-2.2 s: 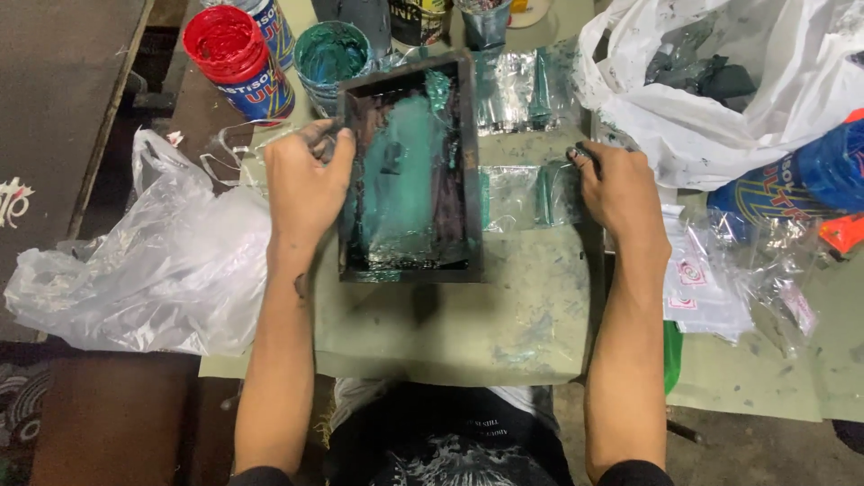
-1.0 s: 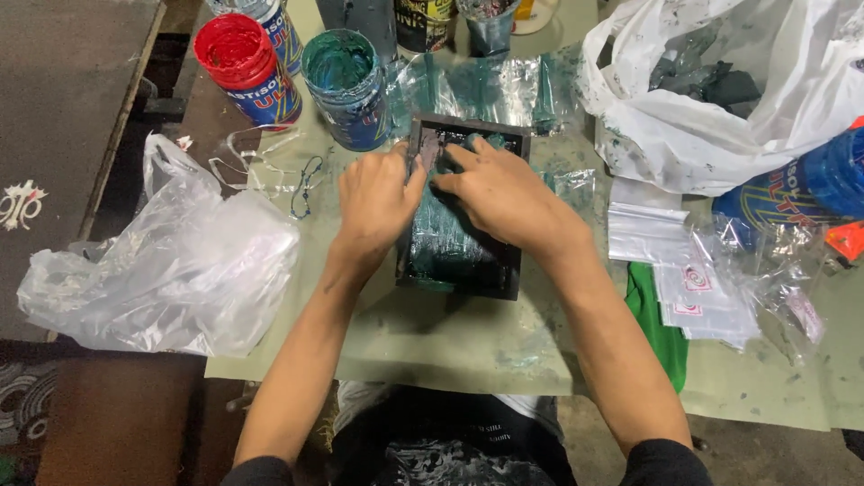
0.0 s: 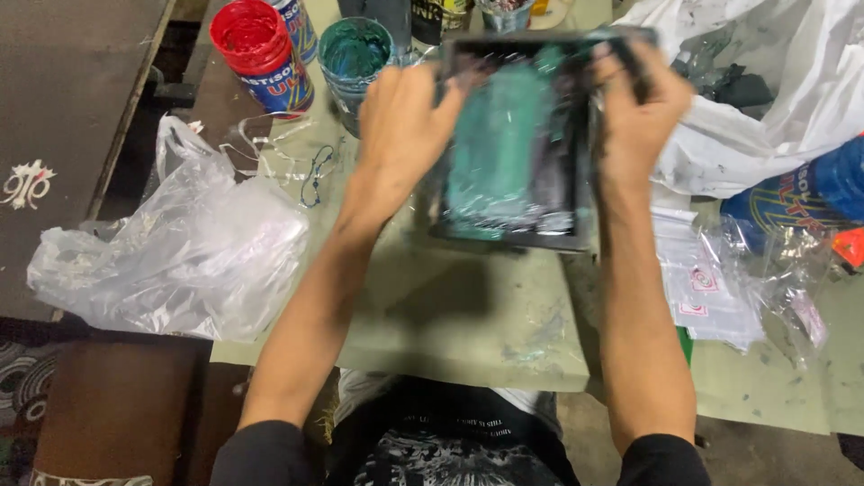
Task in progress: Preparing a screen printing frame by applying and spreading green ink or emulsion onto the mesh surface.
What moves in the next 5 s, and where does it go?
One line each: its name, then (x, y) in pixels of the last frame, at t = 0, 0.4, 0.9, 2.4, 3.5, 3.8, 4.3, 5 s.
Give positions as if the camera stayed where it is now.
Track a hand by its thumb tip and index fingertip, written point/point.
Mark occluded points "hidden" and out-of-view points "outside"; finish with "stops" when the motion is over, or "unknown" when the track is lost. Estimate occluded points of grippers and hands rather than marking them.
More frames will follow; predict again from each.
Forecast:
black screen printing frame with green ink: (517, 142) (551, 129) (443, 190) (430, 199) stops
small dark ink-stained squeegee: (618, 57) (671, 42) (513, 126) (447, 132) (455, 141) (440, 135) (429, 208) (434, 165)
clear plastic strip with green stripes: (427, 205) (452, 191) (522, 194) stops
left hand: (455, 82)/(428, 100) (505, 50)/(475, 90) (392, 150)/(383, 142) (389, 161)/(375, 147) (385, 153)/(378, 174) stops
right hand: (598, 51)/(603, 48) (660, 29)/(660, 47) (495, 120)/(495, 109) (442, 155)/(439, 151) (457, 167)/(445, 158) (437, 154)/(431, 155) (438, 226)/(425, 227) (437, 184)/(432, 187)

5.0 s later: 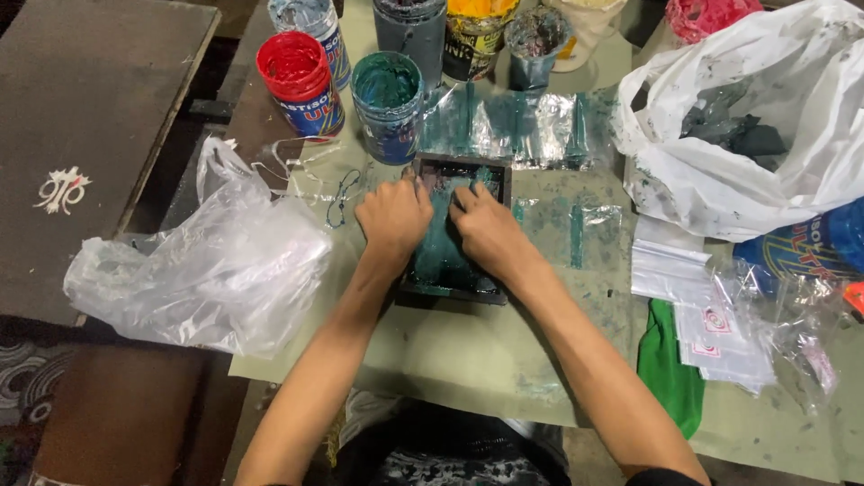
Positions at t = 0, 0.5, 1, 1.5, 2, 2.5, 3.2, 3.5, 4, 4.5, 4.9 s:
black screen printing frame with green ink: (456, 228) (455, 228) (457, 229) (457, 229) (458, 230) (457, 228) (459, 225) (456, 219) (447, 215) (424, 209) (423, 211)
small dark ink-stained squeegee: (462, 197) (455, 247) (465, 167) (463, 203) (554, 160) (606, 164) (601, 172) (600, 171) (600, 167) (589, 162) (598, 155)
left hand: (416, 183)/(407, 200) (417, 185)/(408, 202) (415, 185)/(407, 202) (416, 183)/(408, 207) (416, 182)/(411, 204) (418, 183)/(408, 185) (418, 182)/(409, 176) (412, 176)/(405, 168) (405, 168)/(399, 160) (388, 165)/(382, 155) (390, 166)/(382, 156)
right hand: (464, 216)/(458, 217) (463, 265)/(442, 258) (464, 182)/(462, 183) (464, 224)/(455, 225) (532, 157)/(529, 155) (597, 157)/(596, 154) (589, 167)/(584, 161) (588, 166)/(586, 156) (586, 169)/(581, 163) (575, 180)/(571, 168) (598, 156)/(586, 144)

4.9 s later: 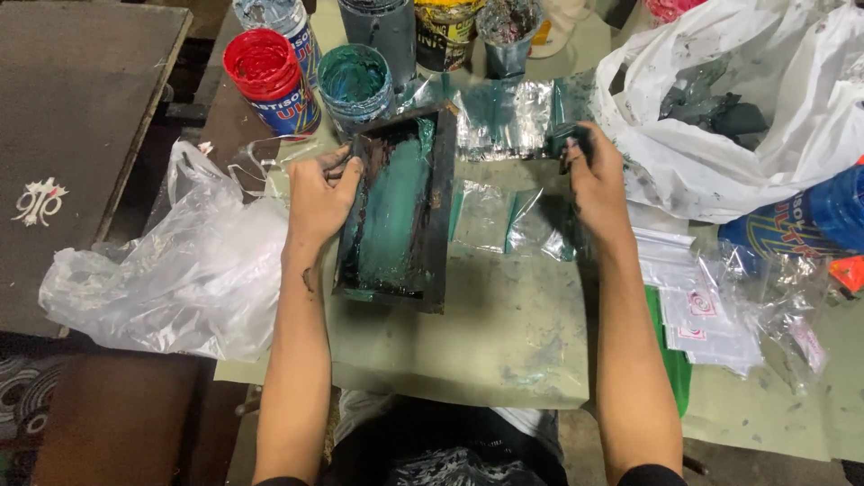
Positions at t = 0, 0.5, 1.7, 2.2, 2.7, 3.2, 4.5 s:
black screen printing frame with green ink: (397, 205) (418, 218) (397, 203) (398, 206) (403, 207) (444, 219) (434, 208)
small dark ink-stained squeegee: (570, 140) (489, 192) (473, 175) (506, 157) (475, 164) (593, 184) (655, 197)
clear plastic strip with green stripes: (510, 220) (516, 224) (542, 226) stops
left hand: (360, 161)/(353, 151) (381, 167)/(372, 160) (351, 156)/(345, 143) (351, 155)/(348, 141) (357, 154)/(352, 141) (394, 166)/(388, 154) (379, 159)/(386, 183)
right hand: (570, 142)/(557, 130) (490, 199)/(479, 195) (460, 210)/(452, 195) (498, 166)/(482, 153) (469, 218)/(443, 198) (581, 181)/(576, 172) (641, 196)/(639, 194)

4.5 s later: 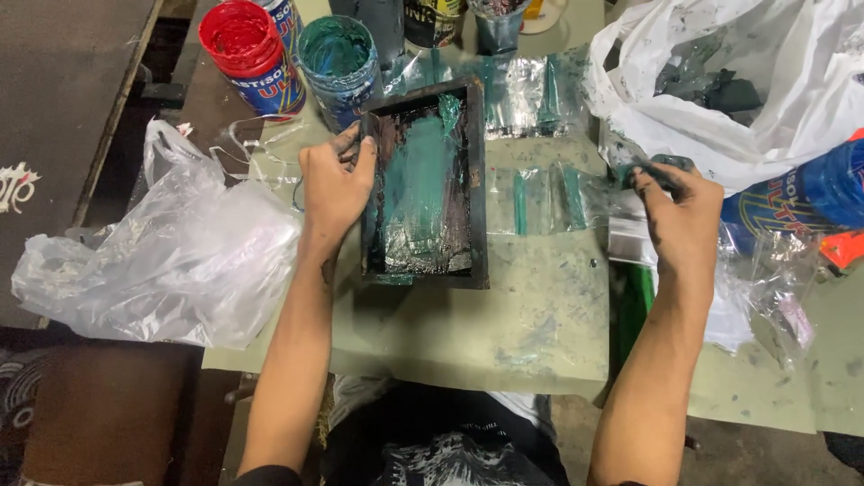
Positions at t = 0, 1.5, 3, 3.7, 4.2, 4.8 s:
black screen printing frame with green ink: (425, 186) (423, 197) (420, 201) stops
small dark ink-stained squeegee: (651, 173) (481, 131) (444, 156) (423, 149) (421, 165) (420, 169)
left hand: (367, 136)/(374, 161) (378, 147)/(373, 145) (381, 156)/(361, 138) (372, 142)/(355, 127) stops
right hand: (637, 171)/(634, 170) (468, 135)/(460, 127) (438, 169)/(433, 158) (424, 172)/(419, 174) (419, 192)/(412, 188) (416, 194)/(410, 196)

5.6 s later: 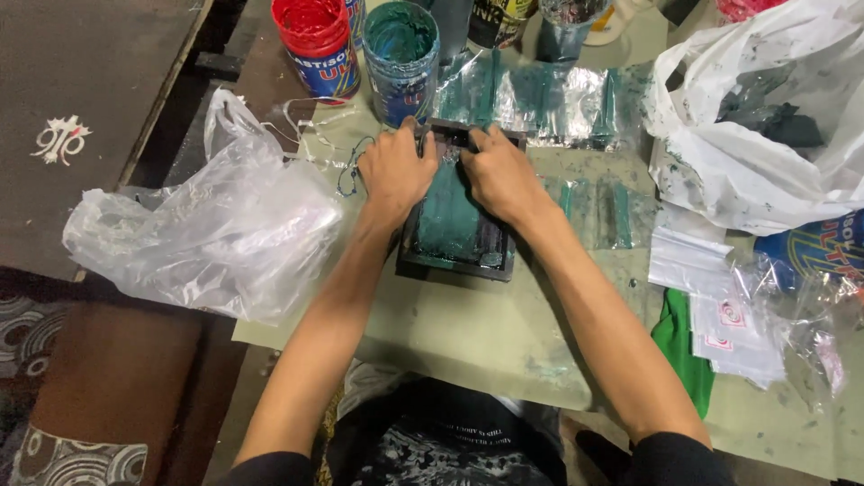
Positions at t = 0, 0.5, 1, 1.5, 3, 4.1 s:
small dark ink-stained squeegee: (475, 143) (467, 203) (469, 163) (480, 141) (485, 139) (517, 143)
right hand: (469, 165)/(467, 165) (461, 225)/(451, 220) (466, 193)/(456, 191) (473, 158)/(471, 157) (481, 154)/(478, 159) (518, 165)/(516, 152)

